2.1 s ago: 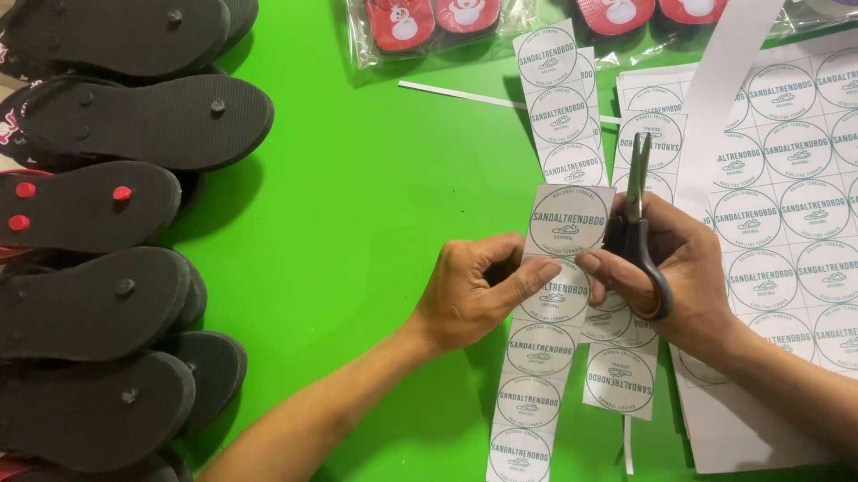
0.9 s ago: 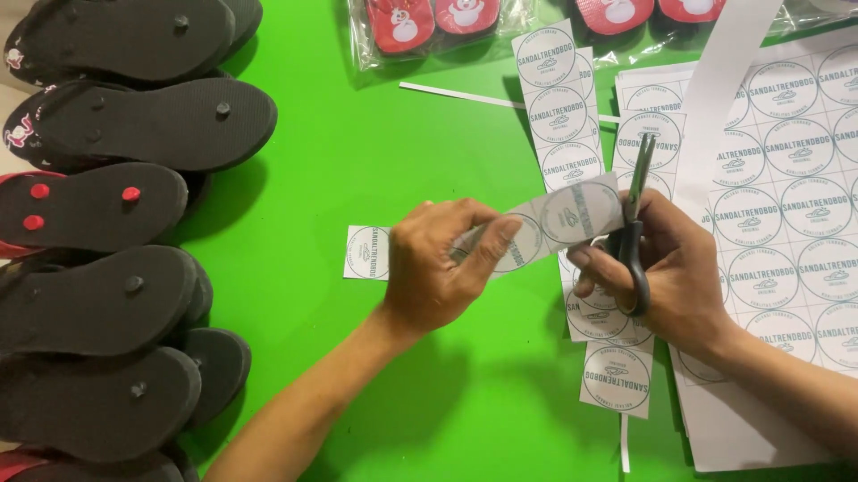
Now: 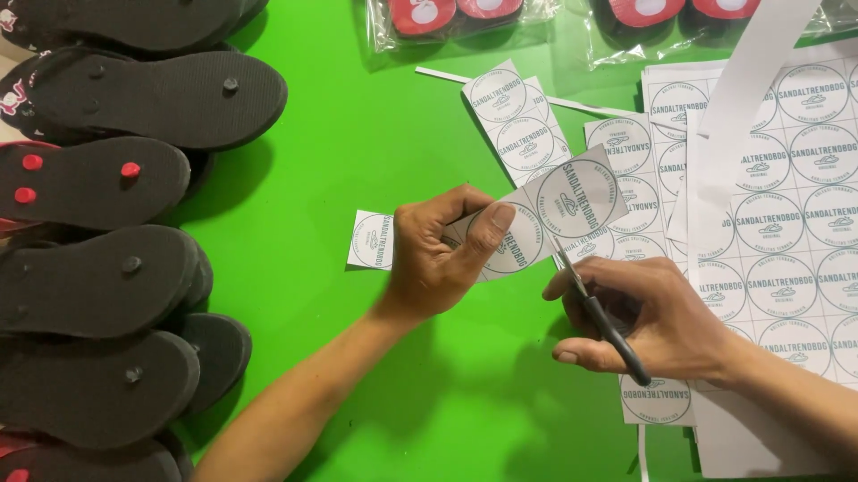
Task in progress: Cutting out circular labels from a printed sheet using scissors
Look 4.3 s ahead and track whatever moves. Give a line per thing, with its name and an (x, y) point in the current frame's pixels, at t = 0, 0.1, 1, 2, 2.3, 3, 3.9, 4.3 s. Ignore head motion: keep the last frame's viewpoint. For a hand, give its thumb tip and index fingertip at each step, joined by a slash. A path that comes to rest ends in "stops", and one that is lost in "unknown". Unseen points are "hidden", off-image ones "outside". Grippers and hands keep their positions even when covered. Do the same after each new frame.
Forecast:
strip of printed round labels: (499, 234) (499, 233) (503, 236) (501, 234) (502, 234) (508, 239) (512, 248) (511, 248)
left hand: (508, 216)/(502, 234) (505, 214)/(503, 234) (510, 216)/(507, 235) (510, 215)/(509, 233) (509, 216)/(509, 230) (523, 226)/(520, 237) (530, 233)/(527, 245) (530, 232)/(526, 246)
right hand: (558, 359)/(553, 312) (555, 359)/(551, 308) (559, 360)/(550, 307) (554, 349)/(550, 305) (555, 345)/(550, 301) (557, 347)/(548, 299) (554, 346)/(552, 299) (554, 341)/(555, 304)

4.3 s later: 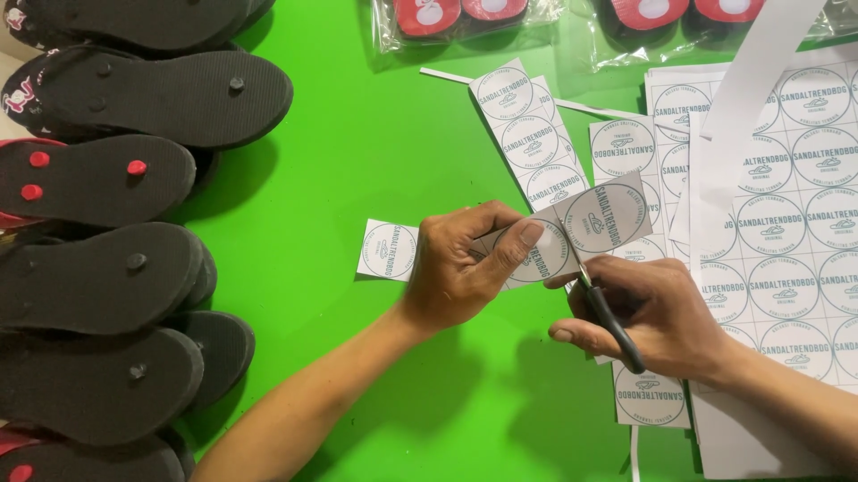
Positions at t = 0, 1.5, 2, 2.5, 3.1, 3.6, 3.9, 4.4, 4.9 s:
black-handled scissors: (591, 291) (593, 289) (593, 285) (623, 263) (613, 281) (588, 306) stops
strip of printed round labels: (515, 248) (514, 252) (512, 251) (491, 264) (495, 215) (512, 214) (525, 227) stops
left hand: (534, 231)/(529, 245) (545, 241)/(538, 252) (543, 237)/(537, 251) (558, 253)/(546, 255) (490, 194)/(479, 226) (494, 200)/(485, 228) (522, 216)/(505, 239) stops
right hand: (557, 340)/(558, 304) (555, 338)/(594, 327) (557, 333)/(586, 325) (574, 295)/(581, 265) (565, 327)/(573, 282) (553, 363)/(553, 314) (552, 358)/(552, 306) stops

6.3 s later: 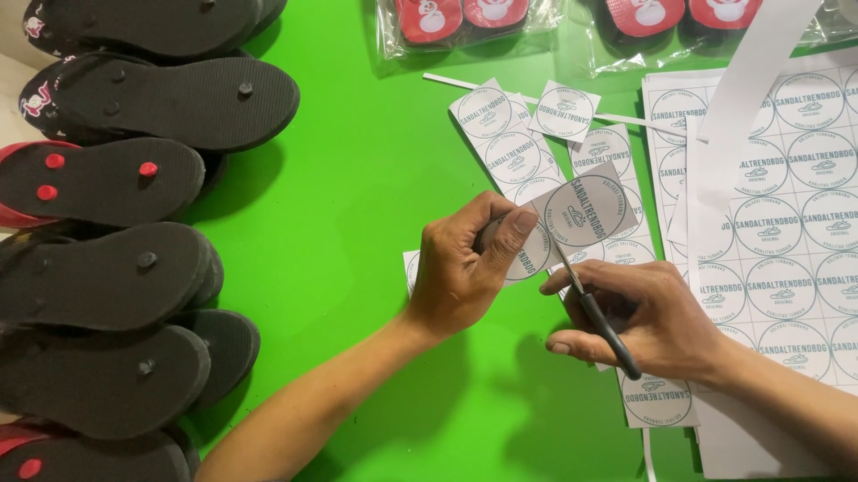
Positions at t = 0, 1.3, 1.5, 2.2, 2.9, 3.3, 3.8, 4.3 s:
strip of printed round labels: (531, 236) (537, 243) (538, 242) (543, 250) (546, 256) (547, 259) (547, 260) (539, 267)
left hand: (525, 223)/(517, 245) (528, 227)/(521, 244) (528, 227)/(520, 244) (537, 235)/(531, 247) (542, 239)/(538, 248) (548, 243)/(543, 249) stops
right hand: (554, 353)/(547, 300) (552, 348)/(547, 297) (551, 345)/(547, 295) (551, 346)/(580, 321) (552, 344)/(592, 322) (551, 344)/(596, 325) (552, 342)/(591, 324) (555, 329)/(568, 304)

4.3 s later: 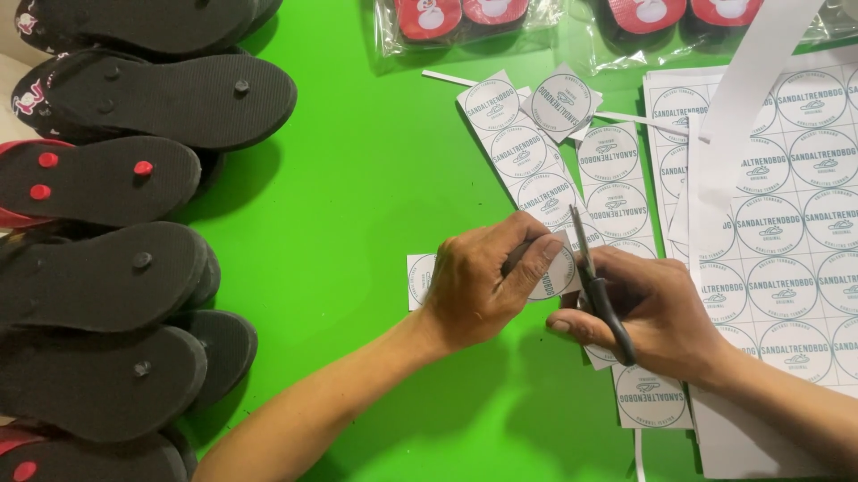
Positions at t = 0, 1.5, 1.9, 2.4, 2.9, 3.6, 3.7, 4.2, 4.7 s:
black-handled scissors: (593, 284) (589, 307) (590, 308) (589, 307) (586, 302) stops
strip of printed round labels: (539, 266) (543, 228) (545, 230) (545, 231) (542, 227) (548, 234) (548, 234) (555, 241) (555, 242)
left hand: (553, 246)/(546, 253) (520, 220)/(509, 239) (522, 220)/(511, 239) (522, 221)/(512, 238) (518, 220)/(509, 237) (529, 227)/(518, 240) (529, 227)/(518, 240) (536, 235)/(527, 245) (539, 236)/(530, 247)
right hand: (556, 329)/(569, 304) (554, 367)/(549, 310) (555, 368)/(549, 310) (554, 364)/(549, 310) (551, 354)/(545, 305) (551, 354)/(547, 302) (551, 353)/(546, 302) (551, 357)/(547, 300) (551, 350)/(552, 305)

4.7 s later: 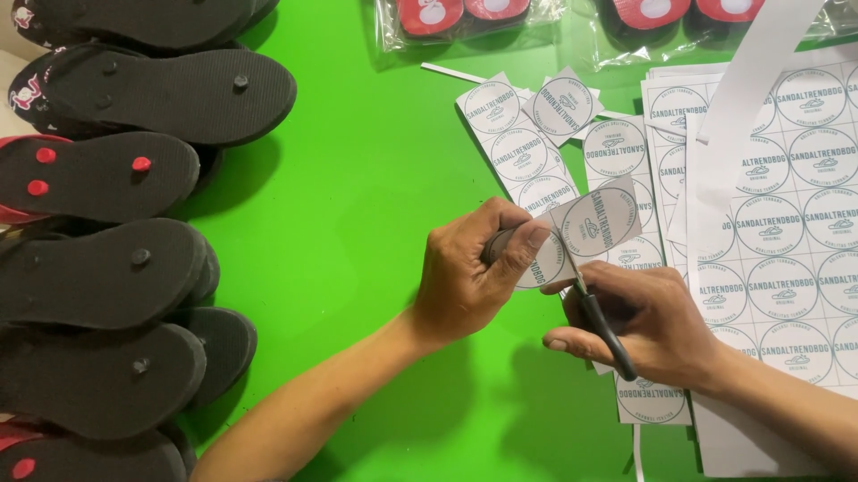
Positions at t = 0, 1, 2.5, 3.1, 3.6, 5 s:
black-handled scissors: (587, 297) (589, 296) (593, 289) (682, 236) (604, 284) (595, 289)
strip of printed round labels: (555, 241) (556, 251) (547, 265) (562, 230) (538, 171) (569, 201)
left hand: (539, 235)/(530, 245) (550, 244)/(540, 254) (554, 247)/(541, 255) (526, 240)/(515, 214) (502, 203)/(496, 220) (532, 231)/(523, 238)
right hand: (550, 349)/(551, 304) (550, 348)/(593, 332) (551, 334)/(574, 313) (619, 253)/(638, 227) (557, 329)/(560, 275) (552, 341)/(554, 284)

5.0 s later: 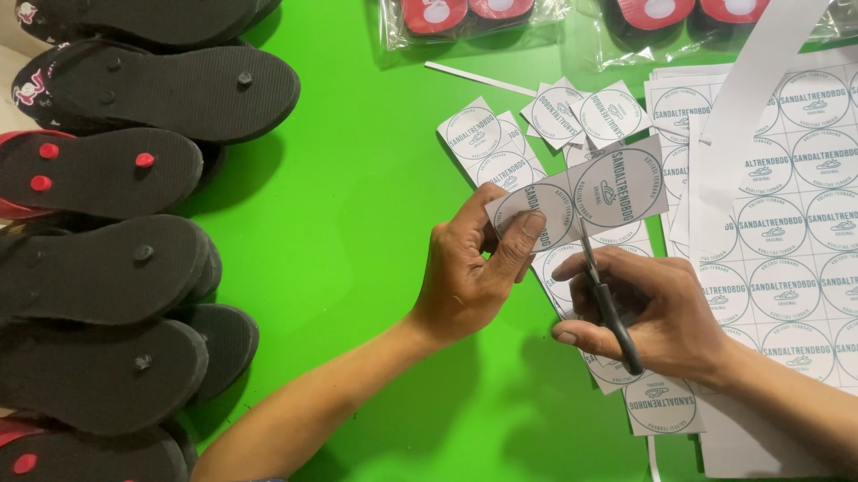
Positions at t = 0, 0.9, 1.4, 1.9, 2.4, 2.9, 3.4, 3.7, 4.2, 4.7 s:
strip of printed round labels: (575, 199) (573, 198) (581, 208) (581, 206) (589, 218) (592, 223) (590, 222) (591, 229) stops
left hand: (538, 229)/(528, 237) (536, 226)/(529, 236) (542, 231)/(531, 244) (541, 228)/(529, 245) (550, 237)/(533, 252) (555, 243)/(539, 254) (554, 242)/(536, 258) (559, 246)/(542, 260) stops
right hand: (556, 339)/(558, 283) (558, 331)/(559, 283) (557, 331)/(562, 277) (556, 322)/(563, 277) (560, 325)/(564, 276) (558, 325)/(592, 309) (557, 322)/(593, 308) (561, 323)/(587, 300) (561, 318)/(594, 307) (562, 316)/(602, 308)

